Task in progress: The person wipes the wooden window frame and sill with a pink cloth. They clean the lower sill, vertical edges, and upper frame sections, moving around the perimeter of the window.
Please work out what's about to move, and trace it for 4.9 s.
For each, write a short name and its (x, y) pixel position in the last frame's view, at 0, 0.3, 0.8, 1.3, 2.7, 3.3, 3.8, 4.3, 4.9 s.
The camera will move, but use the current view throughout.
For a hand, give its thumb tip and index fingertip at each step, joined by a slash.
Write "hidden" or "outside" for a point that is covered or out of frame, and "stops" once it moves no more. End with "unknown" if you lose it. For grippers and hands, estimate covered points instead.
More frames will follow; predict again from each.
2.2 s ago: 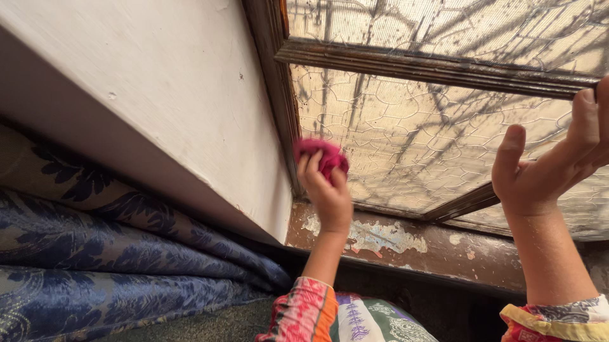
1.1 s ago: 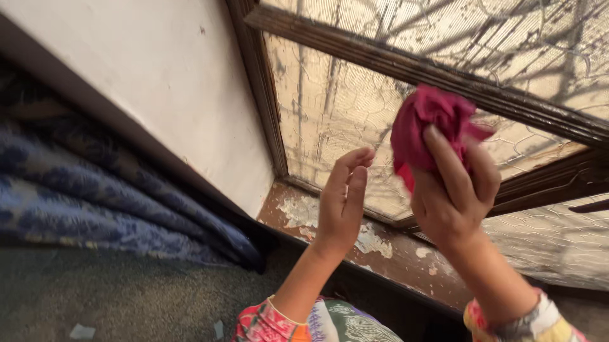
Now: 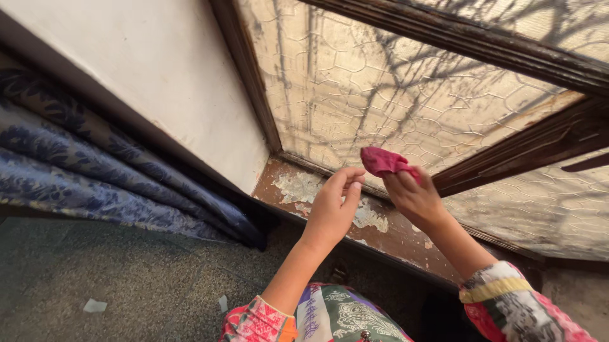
pink cloth: (387, 162) (456, 146) (388, 196) (382, 198) (372, 207) (331, 188) (343, 191) (372, 208) (293, 168)
left hand: (358, 183)/(362, 172) (367, 185)/(369, 175) (358, 200)/(359, 192) (306, 212)/(302, 200) (322, 220)/(296, 177) (318, 220)/(295, 179) (317, 220)/(296, 178) (322, 219)/(294, 177) (311, 200)/(295, 179)
right hand: (396, 187)/(386, 170) (443, 170)/(445, 154) (391, 214)/(388, 203) (371, 212)/(379, 207) (372, 206)/(378, 198) (326, 186)/(328, 178) (344, 189)/(353, 183) (376, 207)/(386, 201) (285, 170)/(286, 156)

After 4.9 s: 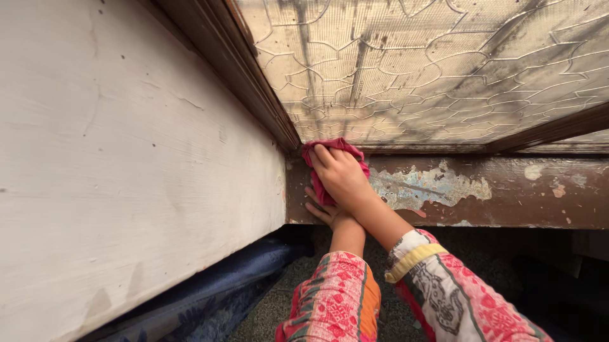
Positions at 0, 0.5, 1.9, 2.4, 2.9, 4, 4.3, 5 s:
pink cloth: (331, 164) (342, 164) (354, 162) (473, 179) (463, 182) (396, 177) (414, 173) (345, 178)
left hand: (362, 191)/(329, 173) (363, 190)/(333, 170) (374, 203)/(336, 168) (396, 217)/(333, 173) (394, 215)/(332, 173) (395, 213)/(334, 173) (392, 218)/(334, 176) (332, 224)/(315, 189)
right hand: (321, 173)/(313, 151) (335, 167)/(329, 152) (349, 169)/(358, 159) (486, 165)/(504, 165) (472, 183)/(464, 173) (405, 189)/(397, 171) (407, 180)/(417, 159) (346, 185)/(337, 168)

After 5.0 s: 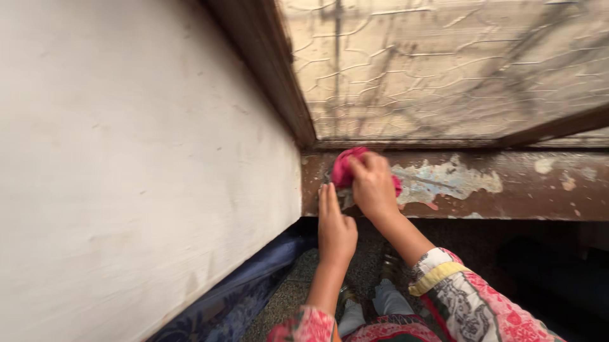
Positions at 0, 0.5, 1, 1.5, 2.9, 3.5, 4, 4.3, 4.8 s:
pink cloth: (357, 168) (316, 164) (299, 154) (326, 166) (326, 165) (325, 168) stops
left hand: (345, 212)/(328, 179) (323, 213)/(311, 189) (319, 215)/(308, 197) (328, 223)/(320, 205) (331, 232)/(327, 215) (331, 221)/(307, 201) (338, 233)/(315, 208) stops
right hand: (358, 175)/(350, 159) (317, 173)/(307, 153) (314, 168)/(303, 146) (327, 164)/(320, 152) (317, 167)/(306, 151) (313, 164)/(305, 153) (311, 167)/(302, 151) (322, 168)/(306, 156) (321, 171)/(308, 157)

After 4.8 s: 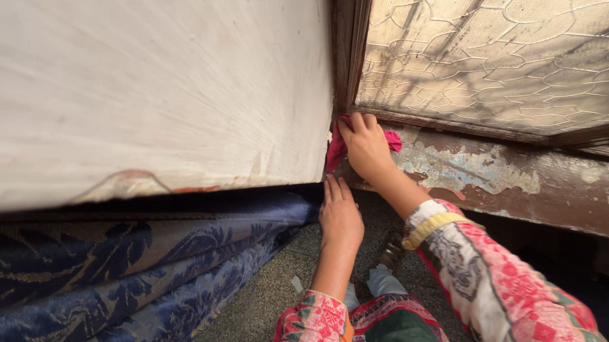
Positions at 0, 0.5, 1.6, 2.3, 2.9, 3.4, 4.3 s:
pink cloth: (356, 140) (352, 154) (343, 153) (353, 136) (349, 148) (364, 157) (370, 147)
left hand: (356, 206)/(338, 177) (355, 206)/(338, 177) (353, 205)/(339, 177) (332, 200)/(324, 187) (327, 200)/(312, 184) (339, 201)/(336, 186) (338, 202)/(330, 182)
right hand: (352, 139)/(341, 122) (346, 151)/(336, 151) (353, 143)/(338, 128) (364, 136)/(355, 115) (343, 155)/(334, 136) (365, 167)/(355, 148) (379, 144)/(371, 131)

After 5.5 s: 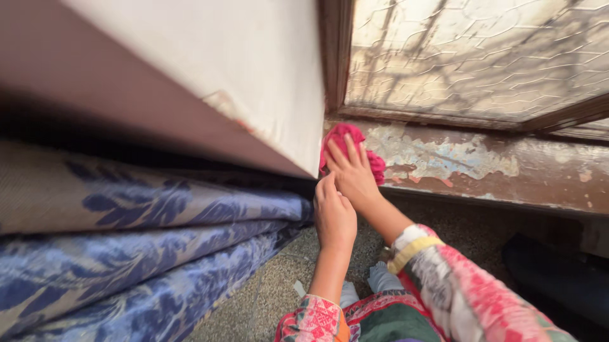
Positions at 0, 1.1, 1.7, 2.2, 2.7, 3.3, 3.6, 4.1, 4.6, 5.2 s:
pink cloth: (350, 149) (415, 145) (402, 173) outside (603, 222) outside outside hidden hidden hidden
left hand: (340, 193)/(333, 173) (351, 191)/(343, 169) (352, 194)/(343, 170) (361, 186)/(345, 171) outside/(584, 197) outside unknown
right hand: (333, 172)/(328, 147) (426, 159)/(417, 145) (409, 189)/(403, 167) outside outside outside unknown

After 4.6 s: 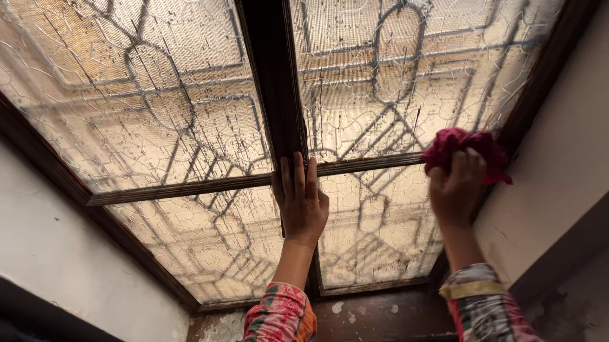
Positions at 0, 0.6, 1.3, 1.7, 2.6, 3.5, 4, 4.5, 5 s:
pink cloth: (464, 154) (423, 158) (374, 161) (449, 150) (512, 119) (507, 102) outside outside outside
left hand: (317, 187)/(311, 158) (315, 186)/(312, 159) (317, 180)/(311, 158) (322, 181)/(311, 159) (413, 192)/(417, 154) (484, 136)/(474, 99) outside outside outside
right hand: (436, 166)/(449, 155) (397, 176)/(407, 160) (354, 184)/(361, 168) (427, 167)/(438, 154) (501, 130)/(513, 111) (523, 98)/(526, 80) outside outside outside

